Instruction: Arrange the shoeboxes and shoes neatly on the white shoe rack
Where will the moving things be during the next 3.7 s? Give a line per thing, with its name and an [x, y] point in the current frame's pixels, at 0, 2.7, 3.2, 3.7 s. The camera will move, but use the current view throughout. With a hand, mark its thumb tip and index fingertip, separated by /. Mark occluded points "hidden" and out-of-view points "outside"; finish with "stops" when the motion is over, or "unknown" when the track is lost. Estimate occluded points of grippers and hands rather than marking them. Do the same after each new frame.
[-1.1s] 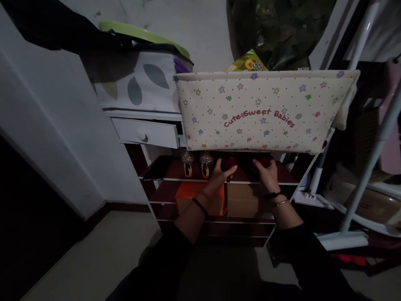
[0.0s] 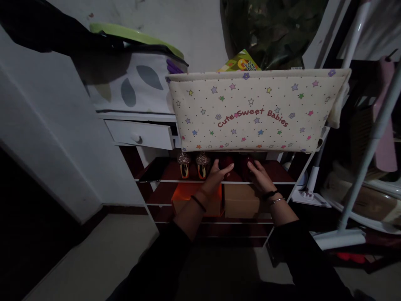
right hand: [247, 162]/[246, 157] [199, 161]/[204, 156] [195, 170]/[204, 156] [198, 171]/[205, 157]

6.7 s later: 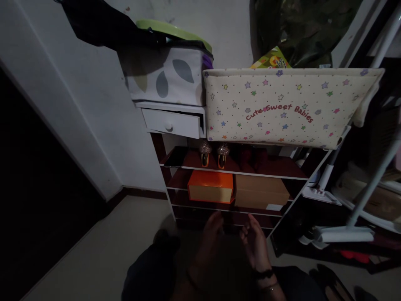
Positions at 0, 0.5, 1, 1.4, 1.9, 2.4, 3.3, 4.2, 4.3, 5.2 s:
orange shoebox: [211, 186] [211, 186] [211, 186] [211, 186] [211, 186] [211, 186] [211, 186] [197, 187] [195, 188] [191, 188]
brown UGG shoebox: [261, 192] [261, 192] [261, 192] [261, 192] [261, 192] [271, 192] hidden [272, 198] stops
dark red shoe: [261, 159] [261, 159] [261, 159] [261, 159] [261, 159] [261, 159] [261, 159] [261, 159] [261, 159] [281, 163]
left hand: [224, 218]/[223, 212] [220, 247]/[213, 190] [213, 253]/[212, 195] [215, 231]/[217, 223] [222, 222]/[226, 215] [220, 223]/[220, 203] [224, 242]/[228, 222] [204, 207]/[202, 204] [191, 203]/[189, 201] [180, 201]/[182, 198]
right hand: [250, 219]/[249, 214] [265, 236]/[273, 195] [264, 239]/[268, 201] [252, 230]/[252, 212] [242, 205]/[238, 189] [254, 210]/[247, 201] unknown

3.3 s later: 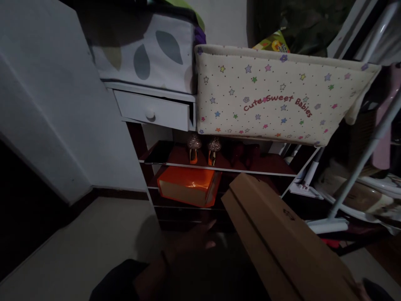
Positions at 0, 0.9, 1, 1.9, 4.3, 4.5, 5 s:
orange shoebox: [188, 186] [185, 187] [182, 188] [176, 188] [195, 222] [194, 209] [196, 188]
dark red shoe: [253, 156] [253, 156] [253, 156] [272, 160] [276, 159] stops
left hand: [214, 244]/[218, 222] [192, 208]/[189, 204] [177, 204]/[175, 202] [164, 203]/[166, 199] unknown

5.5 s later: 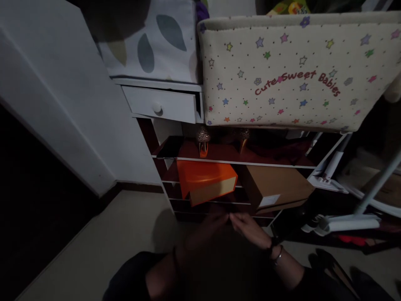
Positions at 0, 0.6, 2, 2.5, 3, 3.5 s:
brown UGG shoebox: [277, 189] [277, 189] [277, 189] [275, 189] [271, 189] [268, 188]
left hand: [231, 217]/[225, 226] [193, 183]/[201, 210] [246, 198]/[243, 205] [243, 196]/[243, 196] [238, 196]/[242, 195] [233, 195]/[235, 194]
right hand: [228, 214]/[235, 231] [294, 197]/[277, 224] unknown

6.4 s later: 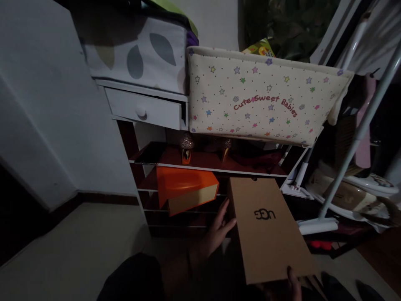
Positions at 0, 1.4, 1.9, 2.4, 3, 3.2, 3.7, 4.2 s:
brown UGG shoebox: [269, 230] [248, 193] [249, 192] [249, 190] [249, 189] [250, 189] [250, 190] [251, 192]
left hand: [235, 219]/[230, 200] [231, 214]/[223, 195] [231, 208]/[224, 192] [227, 196]/[223, 186] [231, 198]/[224, 186] [230, 198]/[224, 186] [229, 199]/[223, 188] [199, 220]/[198, 215]
right hand: [288, 261]/[281, 248] [286, 202]/[285, 200] [275, 198]/[268, 195] [272, 196]/[268, 189] [271, 195]/[270, 188] [271, 195]/[271, 188] [277, 198]/[285, 191] [238, 208]/[245, 191]

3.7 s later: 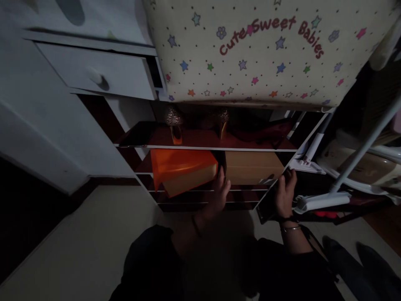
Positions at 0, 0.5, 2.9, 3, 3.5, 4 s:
orange shoebox: [184, 171] [184, 171] [185, 217] [185, 215] [192, 203] [190, 188]
left hand: [228, 179]/[222, 167] [198, 201]/[197, 196] [144, 216]/[150, 210] [146, 216]/[150, 210] [152, 217]/[154, 197] unknown
right hand: [282, 176]/[292, 168] [237, 189]/[245, 171] [209, 244]/[231, 216] [211, 241]/[231, 216] [214, 227]/[223, 215] [195, 222]/[219, 208]

